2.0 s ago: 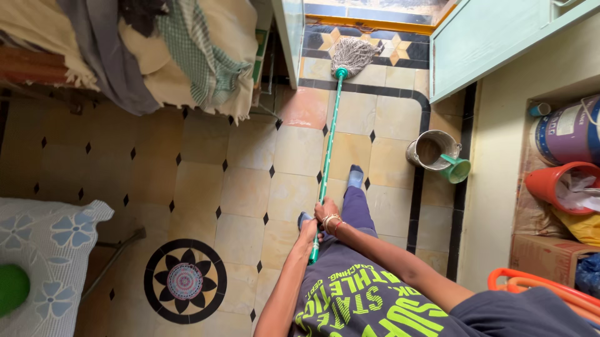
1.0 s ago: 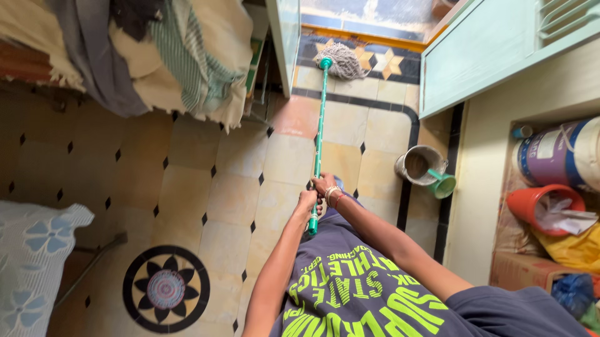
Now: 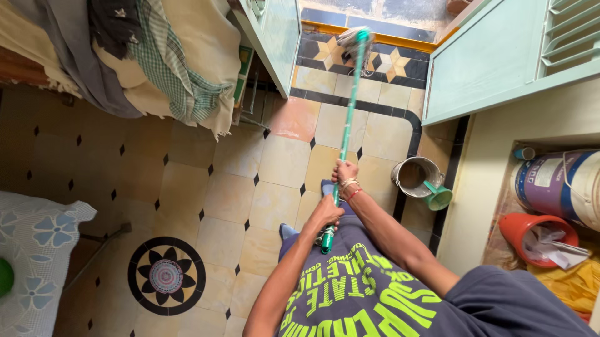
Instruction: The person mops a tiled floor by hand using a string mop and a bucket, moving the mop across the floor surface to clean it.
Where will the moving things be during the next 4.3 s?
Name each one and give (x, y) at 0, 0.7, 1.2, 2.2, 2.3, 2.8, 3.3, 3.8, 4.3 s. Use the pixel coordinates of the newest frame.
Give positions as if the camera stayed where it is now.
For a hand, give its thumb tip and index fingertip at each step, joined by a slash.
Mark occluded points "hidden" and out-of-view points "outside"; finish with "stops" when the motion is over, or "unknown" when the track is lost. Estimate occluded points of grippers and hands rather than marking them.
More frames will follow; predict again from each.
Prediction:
string mop with green handle: (348, 126) (329, 170) (293, 209) (253, 260) (247, 263) (182, 297) (210, 273) (264, 225) (272, 225)
left hand: (341, 210)/(335, 210) (298, 248)/(290, 245) (249, 280)/(248, 293) (203, 321)/(201, 326) (194, 325)/(191, 330) outside outside (241, 261)/(239, 275) (234, 270)/(229, 286)
right hand: (337, 157)/(337, 163) (301, 203)/(297, 212) (258, 256)/(263, 262) (216, 297)/(219, 303) (206, 300)/(211, 306) outside (175, 312)/(181, 315) (234, 258)/(238, 257) (228, 265)/(231, 266)

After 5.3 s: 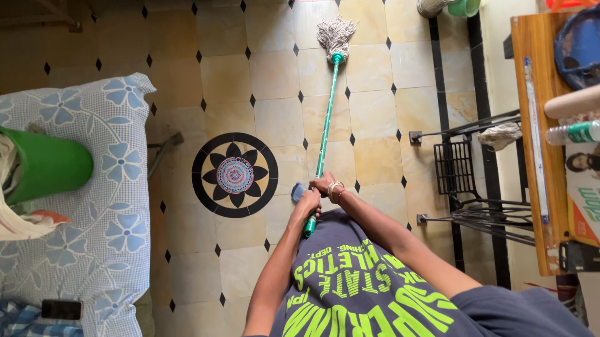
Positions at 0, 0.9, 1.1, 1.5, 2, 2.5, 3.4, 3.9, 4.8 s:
string mop with green handle: (329, 117) (320, 171) (299, 177) (243, 223) (213, 246) (261, 175) (337, 98) (339, 111) (318, 153)
left hand: (316, 186)/(320, 200) (307, 235)/(311, 250) (282, 245)/(286, 260) (212, 321)/(211, 335) outside (231, 250)/(228, 258) (335, 164)/(336, 172) (333, 197)/(333, 202) (315, 248)/(314, 236)
right hand: (310, 182)/(315, 184) (302, 231)/(309, 234) (277, 239)/(286, 238) (208, 310)/(218, 312) (202, 282)/(209, 287) (234, 230)/(233, 238) (329, 133)/(327, 137) (326, 175)/(329, 184) (313, 241)/(308, 255)

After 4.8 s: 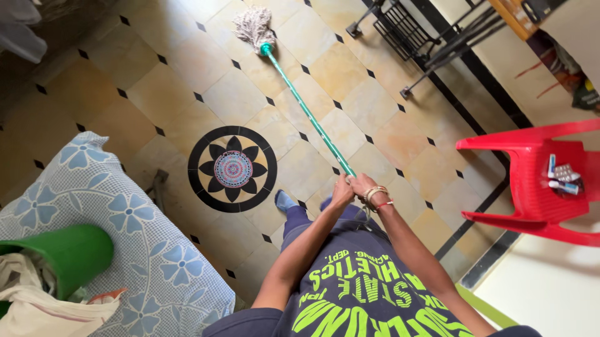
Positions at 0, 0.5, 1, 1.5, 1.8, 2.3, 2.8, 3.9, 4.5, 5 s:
string mop with green handle: (300, 103) (339, 148) (368, 177) (396, 134) (386, 108) (375, 104) (386, 118) (369, 79) outside (330, 38)
left hand: (356, 180)/(348, 173) (388, 216)/(380, 205) (409, 224)/(405, 232) (440, 205)/(429, 196) (422, 187)/(404, 175) (386, 179)/(381, 171) (407, 203)/(421, 181) (404, 143)/(401, 136) (379, 134)/(372, 129) (387, 149)/(377, 146)
right hand: (351, 176)/(355, 190) (398, 229)/(404, 242) (427, 270)/(432, 269) (467, 250)/(470, 247) (426, 212)/(429, 207) (409, 190)/(412, 191) (426, 215)/(430, 209) (450, 156)/(444, 142) (360, 7)/(352, 15) (381, 98)/(387, 96)

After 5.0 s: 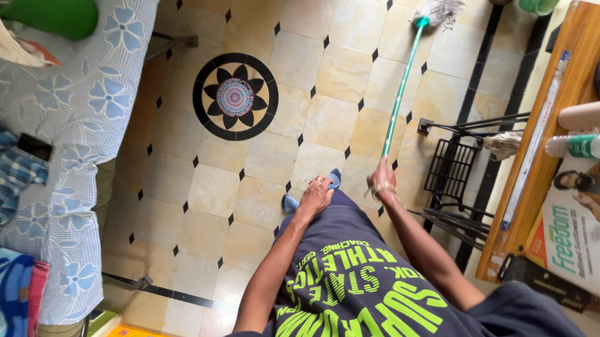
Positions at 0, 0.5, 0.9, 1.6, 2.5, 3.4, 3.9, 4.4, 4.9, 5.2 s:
string mop with green handle: (404, 82) (370, 129) (385, 119) (404, 35) (406, 66) outside outside outside outside outside
left hand: (333, 191)/(331, 181) (360, 220)/(361, 196) (369, 206)/(372, 185) (361, 190)/(354, 179) (394, 137)/(396, 151) (467, 70)/(462, 83) (484, 3)/(483, 19) outside outside outside
right hand: (376, 161)/(383, 167) (368, 234)/(378, 213) (386, 209)/(394, 197) (392, 91)/(398, 90) (388, 141)/(385, 146) (453, 70)/(448, 80) (477, 6)/(469, 17) outside outside outside

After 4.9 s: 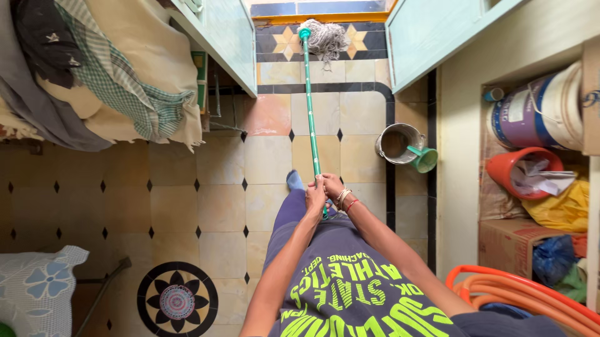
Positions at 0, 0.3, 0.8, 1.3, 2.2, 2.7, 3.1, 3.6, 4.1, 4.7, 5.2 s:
string mop with green handle: (310, 112) (315, 110) (337, 73) (346, 36) outside (277, 8) outside (361, 3) (283, 13) (310, 11) (382, 12)
left hand: (320, 176)/(326, 193) (330, 191)/(320, 190) (331, 173)/(323, 161) (340, 108)/(336, 114) (337, 69)/(333, 73) (299, 70)/(293, 71) (338, 69)/(321, 58) (334, 79)/(332, 74) (290, 83)/(285, 82) (337, 87)/(320, 73) (351, 92)/(350, 79)
right hand: (316, 173)/(311, 182) (312, 155)/(313, 160) (320, 134)/(324, 136) (329, 95)/(329, 97) (334, 29)/(336, 27) (276, 46)/(276, 41) (313, 36)/(312, 33) (339, 42)/(341, 39) (276, 56)/(276, 53) (309, 56)/(309, 50) (356, 55)/(361, 50)

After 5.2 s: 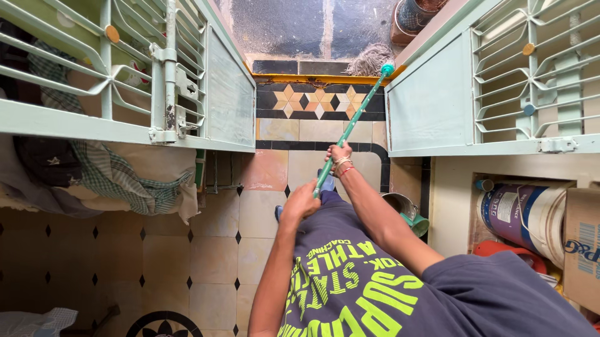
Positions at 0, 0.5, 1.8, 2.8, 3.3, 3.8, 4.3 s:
string mop with green handle: (356, 117) (344, 127) (325, 194) (295, 245) (263, 303) (261, 326) (256, 313)
left hand: (314, 198)/(317, 181) (302, 214)/(294, 197) (282, 330)/(275, 299) outside outside outside outside
right hand: (330, 144)/(335, 141) (319, 151)/(321, 157) (309, 218)/(318, 203) (274, 276)/(291, 258) (240, 330)/(253, 314) outside outside/(247, 331)

